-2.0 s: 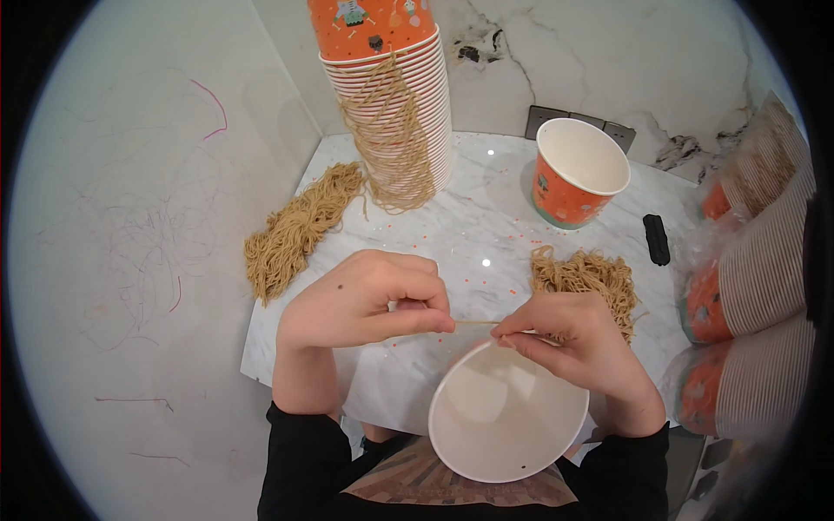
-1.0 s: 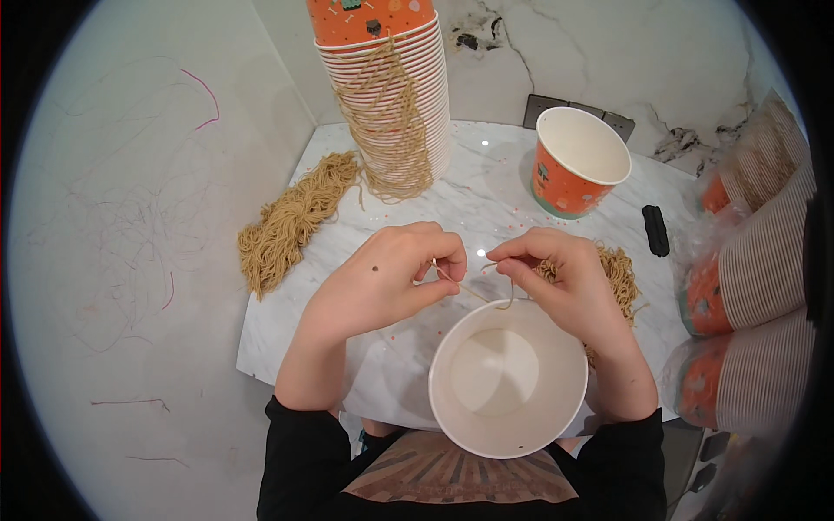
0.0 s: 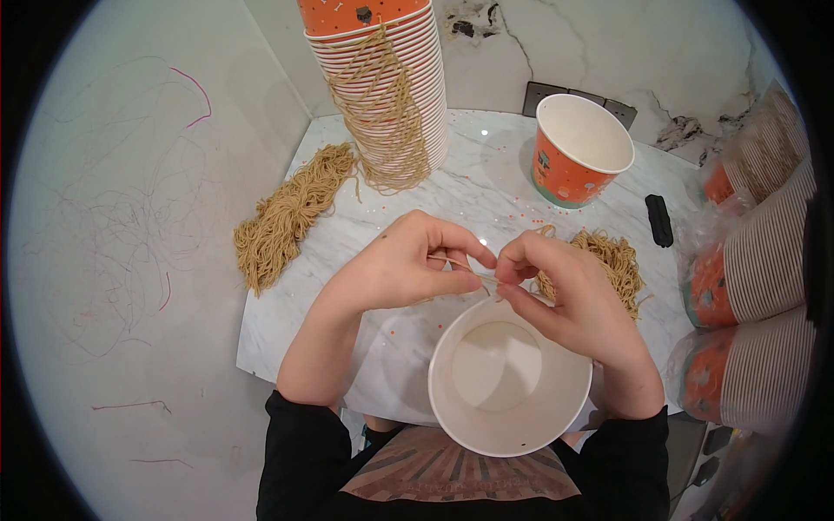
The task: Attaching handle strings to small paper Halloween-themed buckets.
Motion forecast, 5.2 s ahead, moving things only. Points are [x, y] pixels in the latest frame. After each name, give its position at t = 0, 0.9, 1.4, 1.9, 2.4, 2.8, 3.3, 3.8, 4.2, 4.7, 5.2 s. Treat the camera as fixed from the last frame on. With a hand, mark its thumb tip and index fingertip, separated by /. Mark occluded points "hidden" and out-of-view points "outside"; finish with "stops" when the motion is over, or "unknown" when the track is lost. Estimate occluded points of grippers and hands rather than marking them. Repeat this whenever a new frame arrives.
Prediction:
orange Halloween paper bucket: [509, 376] [503, 376] [516, 358] [519, 362] [521, 356] [521, 345] [525, 347] [521, 365] [519, 381] [522, 388] [513, 382]
tan twine handle string: [467, 268] [500, 278] [521, 264] [526, 268] [523, 259] [516, 250] [518, 255] [498, 286] [492, 298] [494, 304] [484, 297]
left hand: [477, 290]/[481, 278] [500, 264]/[498, 260] [519, 240]/[518, 232] [522, 242]/[526, 245] [518, 244]/[523, 239] [511, 236]/[505, 230] [501, 256]/[498, 245] [491, 297]/[490, 289] [480, 305]/[482, 301] [478, 299]/[471, 300] [466, 296]/[454, 294]
right hand: [508, 290]/[513, 276] [507, 290]/[521, 281] [532, 265]/[538, 254] [539, 255]/[537, 251] [537, 257]/[545, 253] [533, 263]/[537, 250] [535, 253]/[534, 246] [516, 289]/[516, 280] [505, 317]/[513, 301] [514, 309]/[519, 300] [518, 301]/[519, 291]

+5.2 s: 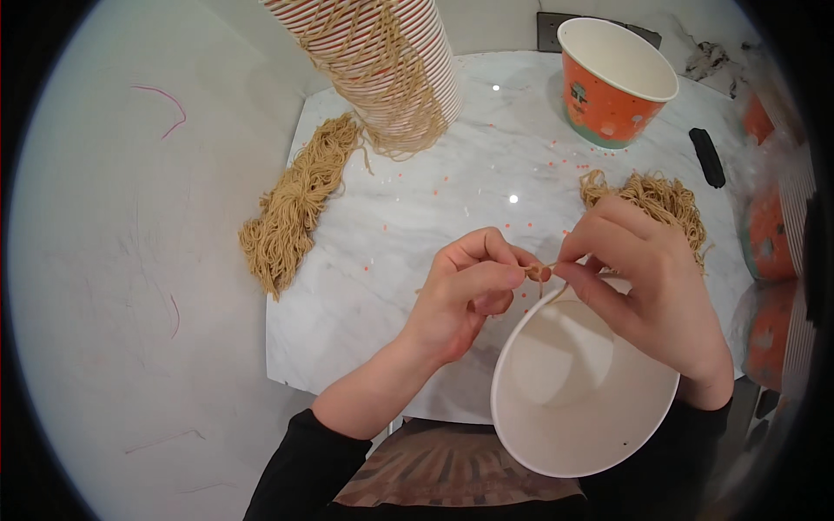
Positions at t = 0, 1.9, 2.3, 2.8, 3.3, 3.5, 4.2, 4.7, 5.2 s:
orange Halloween paper bucket: [582, 380] [593, 367] [575, 371] [574, 383] [580, 393] [579, 399] [537, 388] [546, 386] [545, 380]
tan twine handle string: [538, 274] [524, 258] [520, 271] [528, 273] [553, 270] [559, 267] [536, 247] [534, 245] [530, 243]
left hand: [514, 274]/[500, 273] [496, 249]/[487, 251] [493, 265]/[489, 266] [503, 254]/[504, 252] [537, 244]/[537, 241] [537, 245]/[533, 247] [517, 214]/[516, 201] [515, 223]/[504, 214] [502, 224]/[499, 207]
right hand: [581, 274]/[583, 263] [547, 268]/[549, 260] [552, 287]/[540, 278] [559, 295]/[551, 294] [578, 300]/[582, 295] [590, 284]/[584, 299] [544, 214]/[536, 229] [537, 218]/[533, 235] [529, 231]/[526, 241]

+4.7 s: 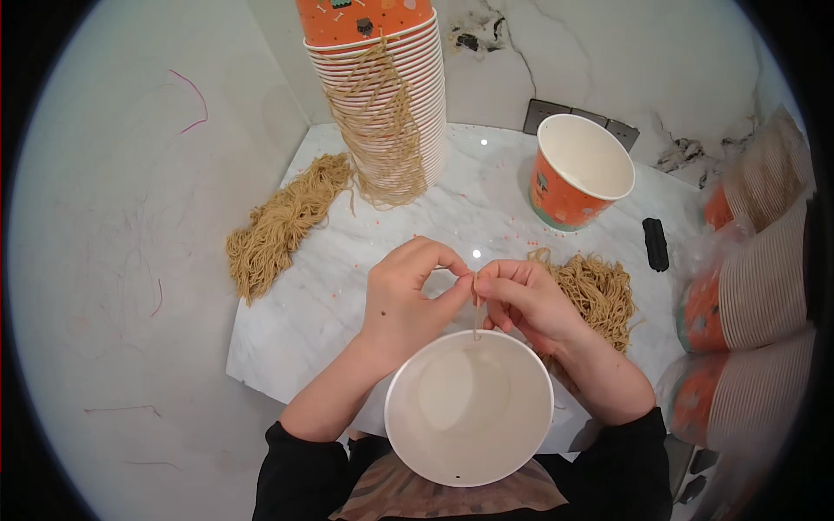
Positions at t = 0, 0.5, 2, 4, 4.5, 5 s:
tan twine handle string: [474, 300] [473, 297] [430, 284] [452, 293] [451, 296] [547, 285]
left hand: [463, 280]/[455, 272] [454, 279]/[454, 266] [395, 246]/[370, 242] unknown
right hand: [480, 280]/[476, 292] [474, 288]/[471, 295] [479, 333]/[465, 337] [512, 282]/[502, 300] [544, 265]/[516, 280] [682, 200]/[668, 181]

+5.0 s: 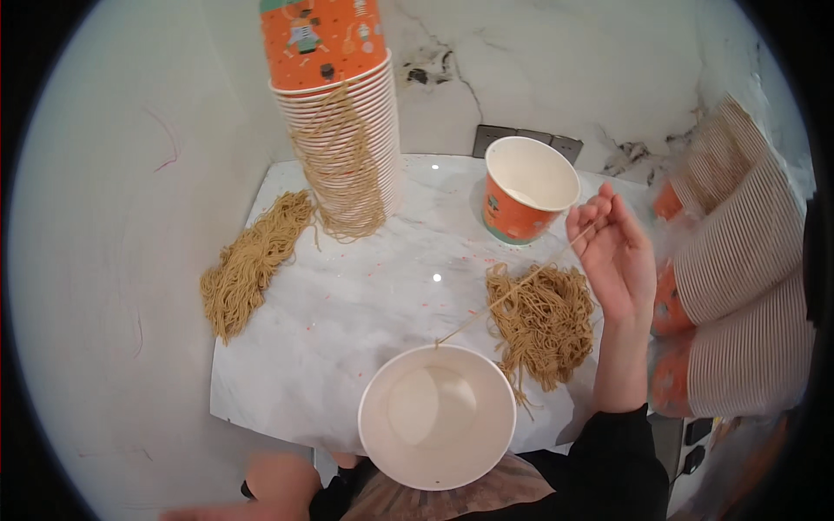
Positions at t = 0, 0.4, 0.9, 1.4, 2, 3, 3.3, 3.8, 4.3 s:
tan twine handle string: [506, 294] [482, 337] [500, 307] [492, 305] [492, 326] [498, 297] [482, 325] [475, 324] [468, 339]
right hand: [621, 200]/[605, 185] [509, 306]/[514, 328] [532, 320]/[543, 332] [485, 336]/[478, 276] [530, 310]/[525, 300] [515, 312]/[511, 304] [500, 331]/[496, 322] [495, 335]/[486, 318] [498, 348]/[482, 332]

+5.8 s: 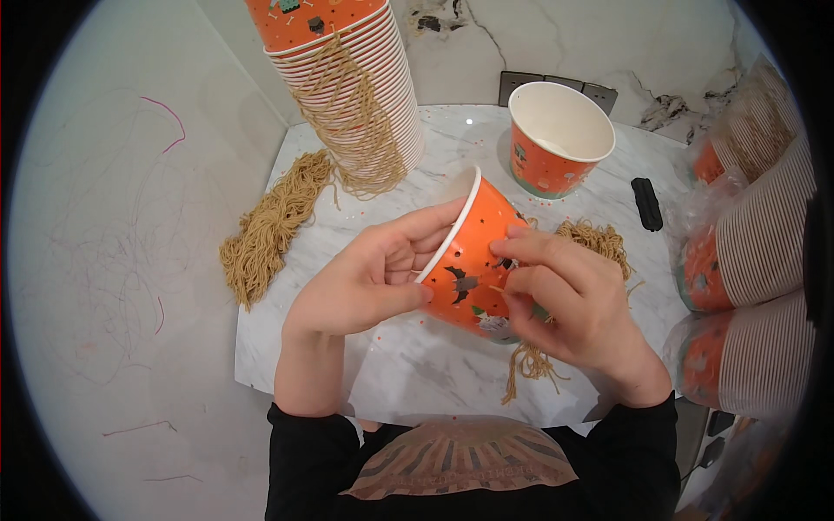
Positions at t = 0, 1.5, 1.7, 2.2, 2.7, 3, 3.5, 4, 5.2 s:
orange Halloween paper bucket: [480, 258] [463, 227] [479, 231] [456, 242] [495, 321] [506, 381] [529, 375] [526, 363] [519, 360]
tan twine handle string: [490, 287] [511, 268] [487, 247] [508, 264] [537, 265] [535, 284] [514, 285] [513, 271] [459, 376]
left hand: [433, 298]/[472, 203] [489, 282]/[509, 230] [494, 270]/[512, 228] [493, 268]/[506, 257] [502, 274]/[515, 269] [502, 294]/[507, 290] [497, 283]/[503, 273] [502, 272]/[496, 263] [468, 285]/[471, 275]
right hand: [516, 293]/[518, 281] [526, 286]/[529, 268] [528, 282]/[530, 263] [525, 279]/[525, 262] [559, 271]/[559, 255] [559, 285]/[546, 276] [525, 296]/[526, 278] [526, 280]/[529, 272] [518, 275]/[523, 265]

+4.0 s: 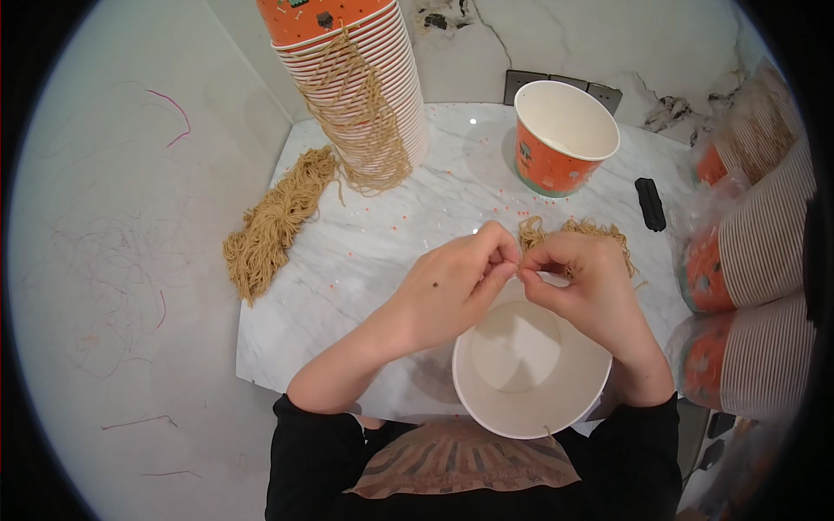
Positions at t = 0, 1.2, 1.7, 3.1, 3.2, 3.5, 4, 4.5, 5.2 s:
tan twine handle string: [519, 267] [463, 372] [471, 364] [475, 366] [474, 366] [481, 366] [479, 362] [479, 360] [486, 357]
left hand: [507, 268]/[502, 260] [474, 281]/[476, 270] [489, 280]/[491, 266] [496, 289]/[512, 259] [496, 288]/[512, 259] [506, 285]/[514, 262] [501, 255]/[502, 252] [503, 248]/[501, 256] [501, 257]/[509, 246]

